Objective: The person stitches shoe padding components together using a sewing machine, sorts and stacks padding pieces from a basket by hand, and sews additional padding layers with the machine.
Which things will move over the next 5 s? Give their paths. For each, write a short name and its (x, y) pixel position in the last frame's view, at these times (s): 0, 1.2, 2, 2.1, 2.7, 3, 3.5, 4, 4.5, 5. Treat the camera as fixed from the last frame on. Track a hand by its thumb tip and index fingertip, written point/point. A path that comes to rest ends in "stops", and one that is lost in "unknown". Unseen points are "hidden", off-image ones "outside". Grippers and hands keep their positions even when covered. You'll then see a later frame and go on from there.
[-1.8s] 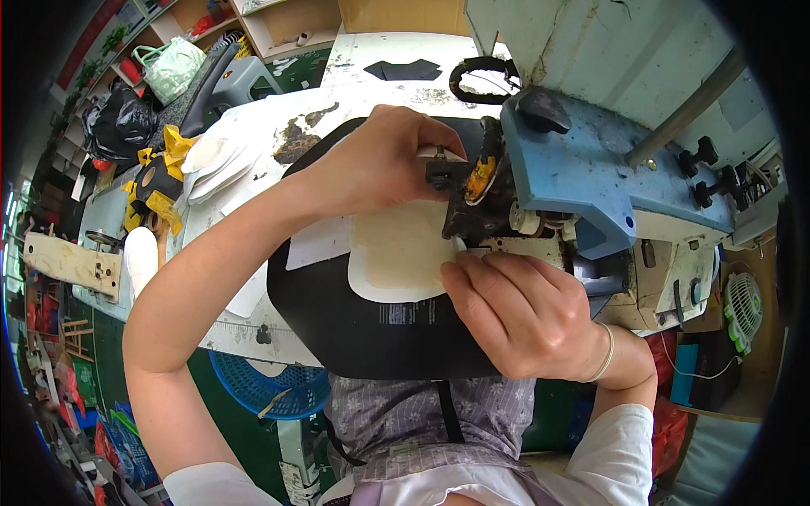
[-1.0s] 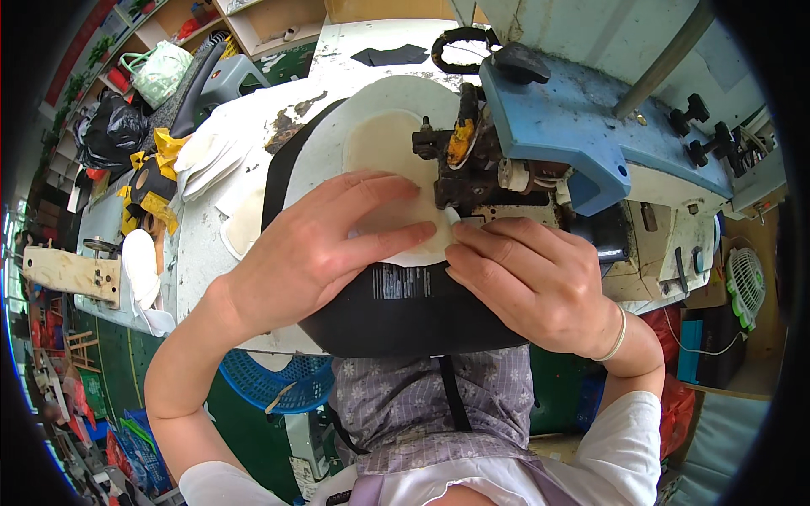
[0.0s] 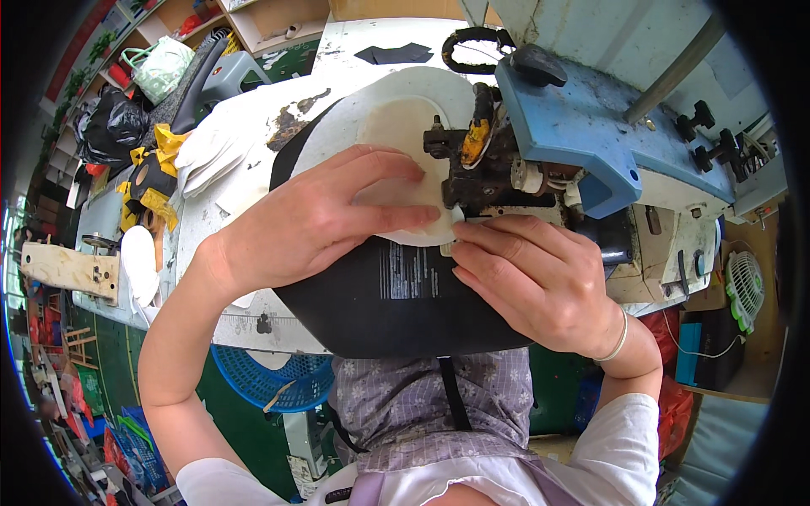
white and beige shoe padding piece: (395, 152) (361, 165) (372, 213) (375, 213) (373, 204) (376, 211) (397, 245) (380, 218) (252, 95) (200, 145)
white and beige shoe padding piece: (240, 196) (240, 196) (240, 196) (240, 196) (240, 196) (240, 196) (240, 196) (240, 196) (240, 196) (193, 284)
left hand: (359, 229)/(427, 219) (386, 258)/(428, 208) (364, 269)/(405, 244) (366, 268)/(408, 244) (368, 255)/(421, 223) (381, 269)/(419, 220) (432, 327)/(437, 230) (440, 334)/(420, 224) (245, 120)/(252, 83) (252, 198)/(256, 175)
right hand: (471, 278)/(469, 253) (468, 268)/(469, 243) (485, 286)/(470, 259) (485, 286)/(470, 259) (475, 278)/(470, 252) (476, 271)/(472, 248) (479, 257)/(485, 236) (505, 271)/(512, 262) (288, 280)/(276, 256) (288, 276)/(276, 274)

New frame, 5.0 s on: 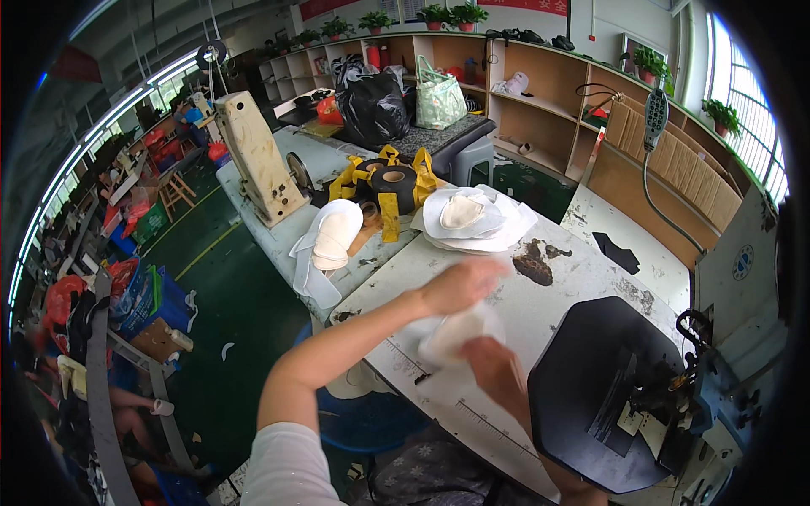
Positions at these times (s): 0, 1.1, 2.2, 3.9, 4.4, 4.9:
white and beige shoe padding piece: (456, 335) (611, 411) (653, 372) (647, 363) (643, 361) (636, 368)
left hand: (491, 298)/(501, 283) (611, 380)/(613, 359) (573, 402)/(607, 400) (575, 375)/(612, 393) (579, 385)/(617, 392) (584, 410)/(615, 398)
right hand: (464, 368)/(459, 360) (608, 446)/(613, 430) (617, 440)/(621, 414) stops

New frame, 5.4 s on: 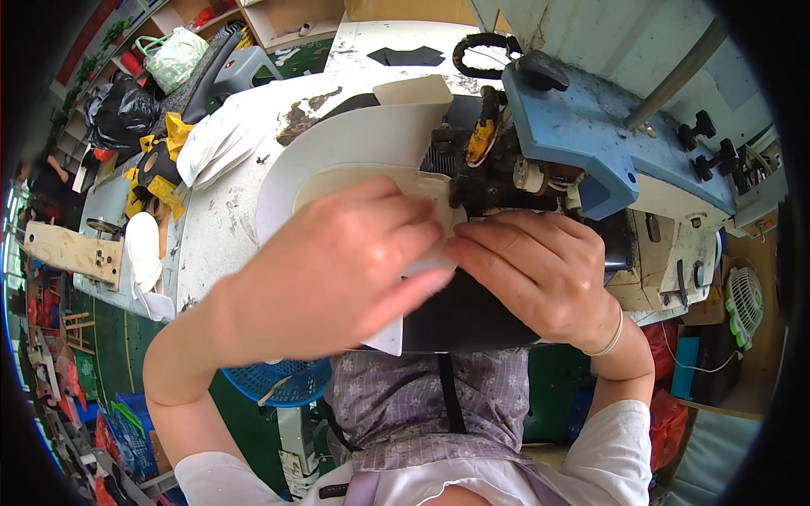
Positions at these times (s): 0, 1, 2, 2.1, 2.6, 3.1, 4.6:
white and beige shoe padding piece: (367, 196) (377, 199) (396, 244) (397, 247) (366, 207) (159, 100) hidden
stack of stitched white shoe padding: (219, 149) (219, 149) (219, 149) (219, 149) (219, 149) (219, 149) (204, 286)
left hand: (405, 275)/(428, 235) (381, 251)/(429, 228) (438, 339)/(446, 235) (440, 345)/(442, 237) (405, 322)/(416, 222) (168, 119)/(177, 85) (156, 353)/(161, 306)
right hand: (485, 275)/(466, 242) (487, 272)/(468, 240) (511, 252)/(501, 223) (517, 251)/(511, 225) (517, 282)/(512, 268) (328, 307)/(312, 283) (216, 282)/(236, 280)

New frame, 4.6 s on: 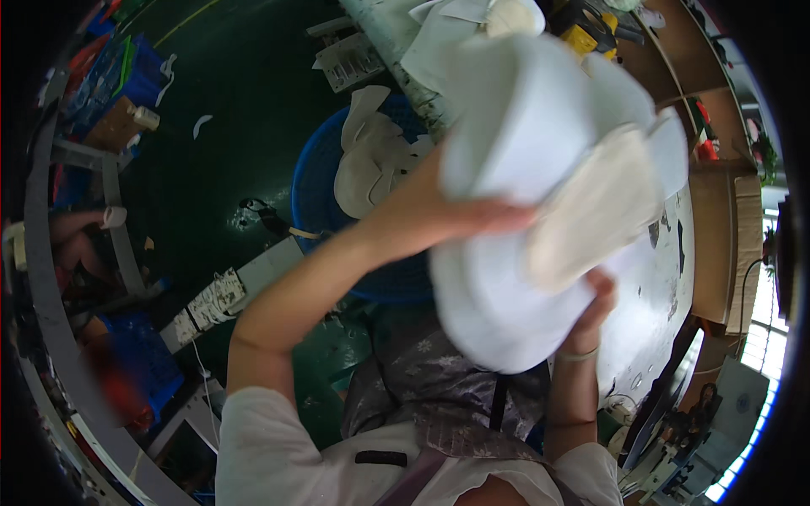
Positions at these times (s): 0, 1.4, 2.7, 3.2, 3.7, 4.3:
stack of stitched white shoe padding: (557, 202) hidden (615, 110) stops
bunch of white and beige padding pieces: hidden (442, 195) (417, 290) (599, 260) (648, 264) (648, 264)
left hand: (529, 217)/(498, 117) (449, 194)/(425, 162) (425, 304)/(444, 303) (592, 307)/(617, 308) (434, 363)/(457, 363) (368, 189)/(334, 170)
right hand: (609, 269)/(566, 240) (687, 189)/(679, 180) (584, 273)/(510, 246) (624, 315)/(629, 309) (610, 326)/(627, 305) (555, 359)/(571, 327)

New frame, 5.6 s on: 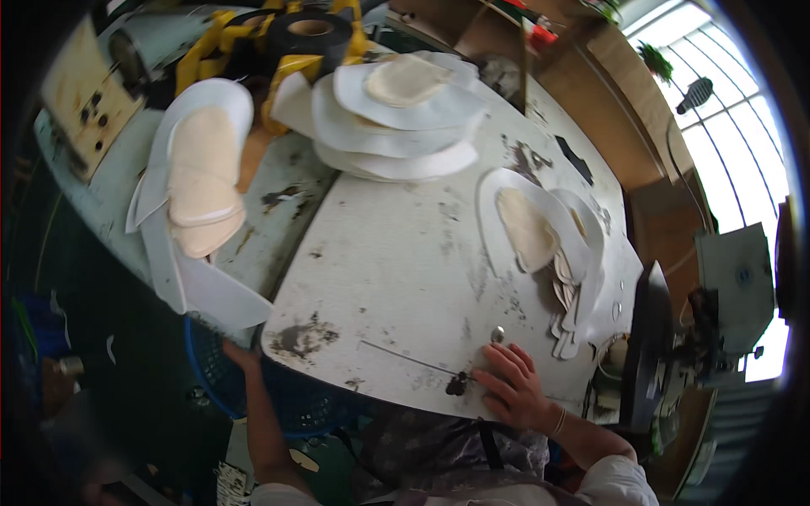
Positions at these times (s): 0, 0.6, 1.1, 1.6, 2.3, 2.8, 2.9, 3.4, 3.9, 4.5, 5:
bunch of white and beige padding pieces: hidden (494, 362) (567, 376) (509, 344) (679, 386) (602, 417) (612, 423) (665, 375) stops
white and beige shoe padding piece: hidden hidden hidden hidden hidden hidden hidden (538, 393) (702, 355) (616, 377) hidden
white and beige shoe padding piece: hidden hidden hidden hidden hidden hidden hidden hidden (548, 407) (563, 494) (619, 392)
left hand: (226, 331)/(232, 319) (390, 373)/(410, 353) (472, 366)/(490, 350) (536, 228)/(555, 212) (576, 390)/(592, 360) (527, 317)/(550, 283) (521, 343)/(553, 308) (491, 382)/(505, 358) (592, 389)/(633, 401) (576, 489)/(588, 464) (634, 358)/(634, 337)
right hand: (480, 402)/(471, 376) (536, 372)/(541, 345) (541, 332)/(554, 305) (530, 330)/(526, 309) (547, 426)/(540, 428) (523, 388)/(524, 364) (522, 388)/(525, 365) (519, 344)/(525, 324) (568, 400)/(569, 395) (601, 476)/(598, 480) (631, 396)/(641, 385)

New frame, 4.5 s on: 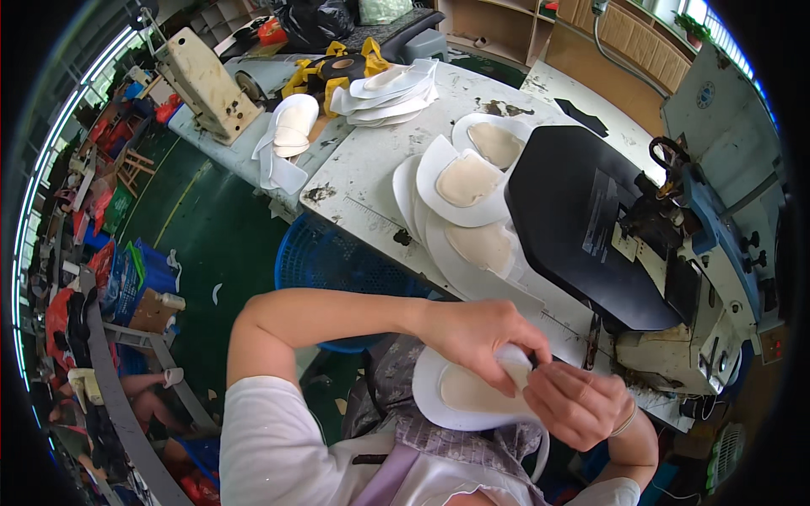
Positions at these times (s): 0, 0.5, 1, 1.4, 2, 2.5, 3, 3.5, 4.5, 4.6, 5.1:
white and beige shoe padding piece: (475, 386) (552, 255) (572, 223) (576, 210) (588, 195) (593, 188) (596, 182) (592, 181) (581, 195) (582, 195) (578, 203)
left hand: (502, 398)/(534, 375) (577, 223)/(578, 204) (606, 199)/(605, 179) (599, 200)/(624, 178) (564, 219)/(597, 231) (565, 206)/(601, 230) (559, 198)/(602, 224) (557, 198)/(604, 219) (569, 247)/(608, 221) (569, 248)/(609, 221) (563, 232)/(590, 219)
right hand: (543, 396)/(529, 389) (602, 290)/(605, 267) (616, 277)/(620, 242) (613, 278)/(618, 238) (603, 272)/(616, 254) (610, 276)/(617, 257) (607, 270)/(618, 251) (607, 267)/(619, 250) (609, 286)/(616, 258) (609, 286)/(616, 256) (612, 283)/(613, 248)

